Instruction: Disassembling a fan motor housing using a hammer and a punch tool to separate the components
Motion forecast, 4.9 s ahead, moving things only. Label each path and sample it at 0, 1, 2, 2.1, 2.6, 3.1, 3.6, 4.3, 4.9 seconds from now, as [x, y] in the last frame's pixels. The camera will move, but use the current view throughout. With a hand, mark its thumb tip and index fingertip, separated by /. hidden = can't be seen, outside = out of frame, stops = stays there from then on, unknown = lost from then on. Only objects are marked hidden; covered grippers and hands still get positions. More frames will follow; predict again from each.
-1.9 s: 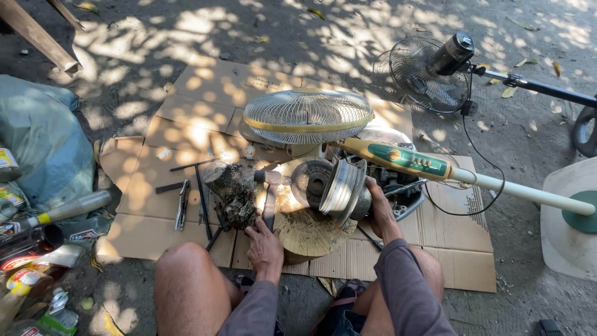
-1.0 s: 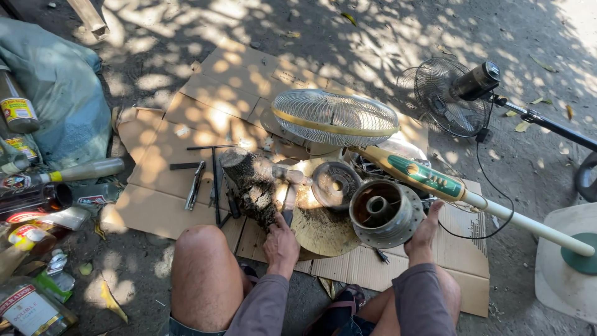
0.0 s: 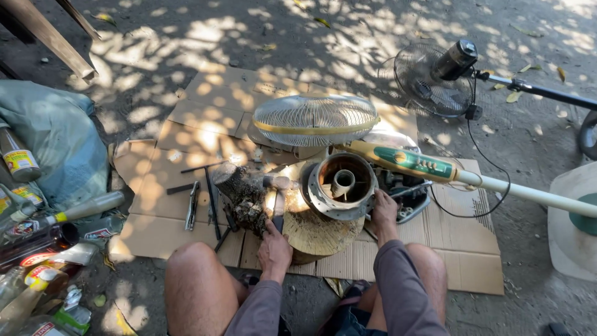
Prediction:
hammer with black grip: [279, 203] [306, 199] [285, 192] [299, 214] [303, 208] [144, 215] [292, 210] [287, 208] [302, 195]
left hand: [286, 233]/[267, 222] [312, 220]/[305, 229] [271, 224]/[284, 209] [304, 240]/[300, 245] [308, 233]/[303, 234] [297, 220]/[284, 193] [303, 239]/[298, 245] [290, 238]/[285, 237] [303, 224]/[303, 224]
right hand: [376, 188]/[375, 188] [367, 176]/[372, 179] [370, 180]/[371, 187] [370, 178]/[373, 183] [366, 175]/[369, 181] [372, 170]/[373, 183] [369, 166]/[371, 175] [315, 217]/[319, 205] [329, 210]/[360, 168]

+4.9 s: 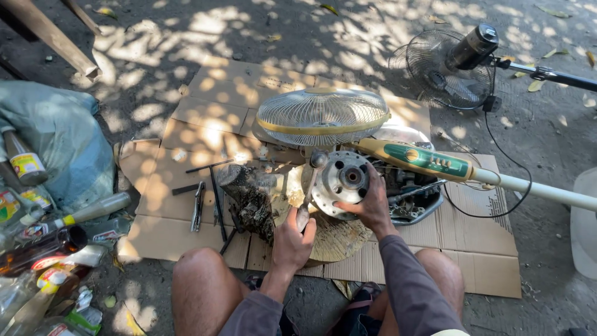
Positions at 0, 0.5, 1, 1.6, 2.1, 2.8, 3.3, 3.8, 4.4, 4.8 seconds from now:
hammer with black grip: [309, 192] [258, 173] [289, 193] [289, 192] [305, 185] [300, 180] [316, 187] [312, 207] [305, 203] [156, 144]
round silver metal hub housing: [344, 184] [342, 185] [340, 179] [333, 190] [337, 193] [328, 198] [340, 194] [346, 194] [348, 193] [347, 199]
left hand: [310, 221]/[310, 222] [298, 228]/[287, 205] [298, 221]/[292, 235] [305, 214]/[298, 220] [324, 214]/[313, 214] [320, 210]/[311, 202] [318, 215]/[312, 211] [313, 228]/[306, 227] [311, 225]/[305, 228] [148, 210]/[152, 196]
right hand: [336, 207]/[368, 163] [332, 207]/[361, 165] [328, 207]/[358, 162] [367, 147]/[364, 154] [366, 150]/[363, 163] [345, 179]/[349, 167] [330, 214]/[358, 164] [336, 215]/[362, 169] [329, 209]/[355, 169] [330, 211]/[355, 173]

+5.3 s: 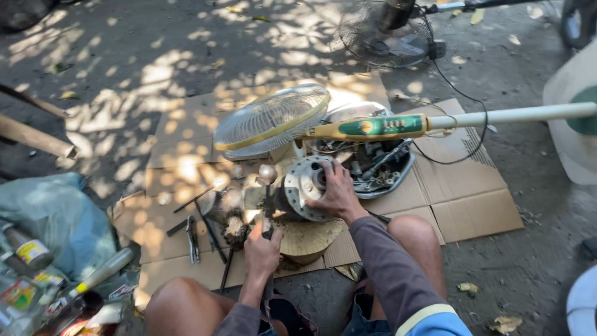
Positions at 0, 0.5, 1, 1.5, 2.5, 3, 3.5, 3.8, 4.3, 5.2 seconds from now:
hammer with black grip: [268, 207] [269, 199] [264, 199] [282, 205] [278, 211] [279, 210] [131, 217] [280, 209] [122, 236] [272, 213]
left hand: [277, 225]/[273, 234] [279, 225]/[276, 228] [256, 215]/[263, 214] [288, 226]/[280, 223] [283, 231]/[274, 228] [285, 232]/[281, 226] [191, 209]/[160, 203] [290, 228]/[285, 231] [98, 262]/[106, 230] [276, 235]/[276, 244]
right hand: [307, 204]/[320, 162] [304, 203]/[318, 161] [306, 204]/[315, 160] [306, 206]/[316, 163] [305, 208]/[312, 163] [304, 206]/[314, 163] [307, 203]/[313, 161] [305, 207]/[309, 161] [305, 209]/[315, 166] [333, 172]/[338, 157]

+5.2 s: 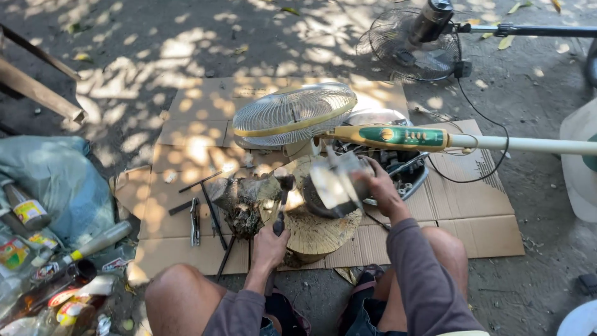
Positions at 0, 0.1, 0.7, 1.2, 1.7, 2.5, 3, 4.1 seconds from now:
hammer with black grip: [282, 207] [282, 207] [292, 207] [271, 204] [286, 202] [210, 184] [288, 206] [286, 217]
round silver metal hub housing: [338, 183] [337, 184] [351, 191] [336, 190] [332, 190] [340, 192] [335, 188] [349, 194]
left hand: [283, 230]/[283, 239] [288, 230]/[286, 240] [297, 233]/[295, 239] [283, 232]/[283, 240] [296, 229]/[294, 238] [259, 202]/[253, 198] [298, 224]/[294, 228] [293, 239]/[288, 238]
right hand: [352, 174]/[357, 159] [372, 162]/[362, 167] [363, 171]/[372, 174] [356, 165]/[350, 172] [354, 171]/[359, 174] [358, 157]/[366, 187] [354, 156]/[364, 180] [366, 157]/[373, 187]

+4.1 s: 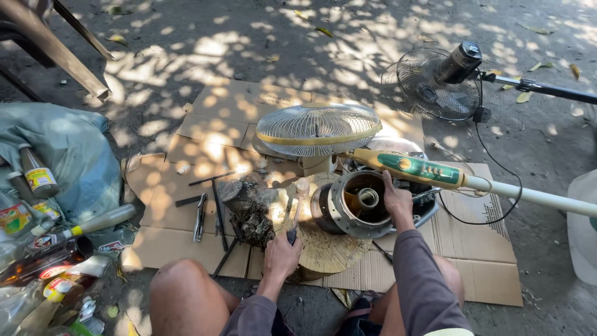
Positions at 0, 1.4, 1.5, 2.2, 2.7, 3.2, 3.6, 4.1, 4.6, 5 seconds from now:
hammer with black grip: [296, 215] [342, 211] [342, 206] [337, 211] [346, 176] [334, 208] [334, 217] [348, 196] [343, 214] [349, 182]
round silver metal hub housing: [362, 203] [383, 203] [383, 203] [381, 201] [385, 201] [383, 204] [385, 207] [388, 202] stops
left hand: [300, 238]/[295, 236] [341, 238]/[334, 242] [343, 235]/[337, 240] [340, 240]/[334, 245] [359, 200]/[356, 201] [336, 230]/[333, 235] [333, 244]/[330, 249] [356, 225]/[353, 226] [345, 239]/[341, 246] [377, 199]/[367, 204]
right hand: [386, 169]/[386, 200] [409, 179]/[407, 200] [408, 179]/[406, 201] [410, 180]/[408, 200] [410, 179]/[408, 200] [410, 179]/[408, 200] [410, 178]/[411, 193] [424, 180]/[411, 203] [420, 179]/[409, 205] [421, 179]/[413, 201]

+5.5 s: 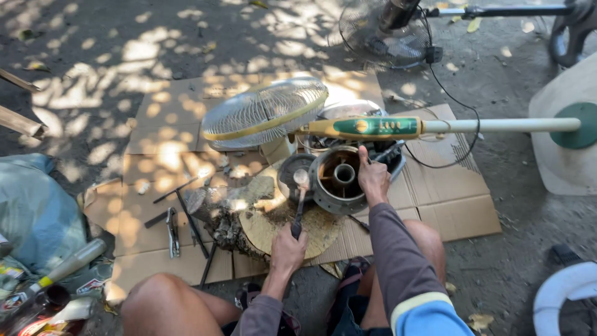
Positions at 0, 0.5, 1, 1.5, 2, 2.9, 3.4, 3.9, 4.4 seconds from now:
hammer with black grip: [299, 206] [159, 238] [292, 189] [305, 157] [268, 197] [273, 199] [282, 201] [295, 200] [102, 288]
round silver metal hub housing: [340, 179] [340, 176] [341, 180] [345, 180] [335, 181] [327, 184] [327, 172] [336, 178] [331, 180]
dark round metal disc: [298, 177] [298, 177] [298, 177] [295, 171] [288, 203] stops
left hand: [307, 234]/[301, 239] [251, 185]/[241, 180] [302, 207]/[295, 212] [305, 177]/[299, 180] [282, 219]/[277, 225] [286, 224]/[285, 228] [290, 220]/[286, 223] [302, 227]/[301, 230] [231, 219]/[216, 197]
right hand: [360, 148]/[362, 166] [362, 145]/[366, 168] [361, 149]/[364, 166] [370, 149]/[372, 168] [352, 156]/[360, 165] [343, 155]/[354, 175] [339, 144]/[352, 160] [352, 152]/[366, 170] [349, 152]/[360, 171]

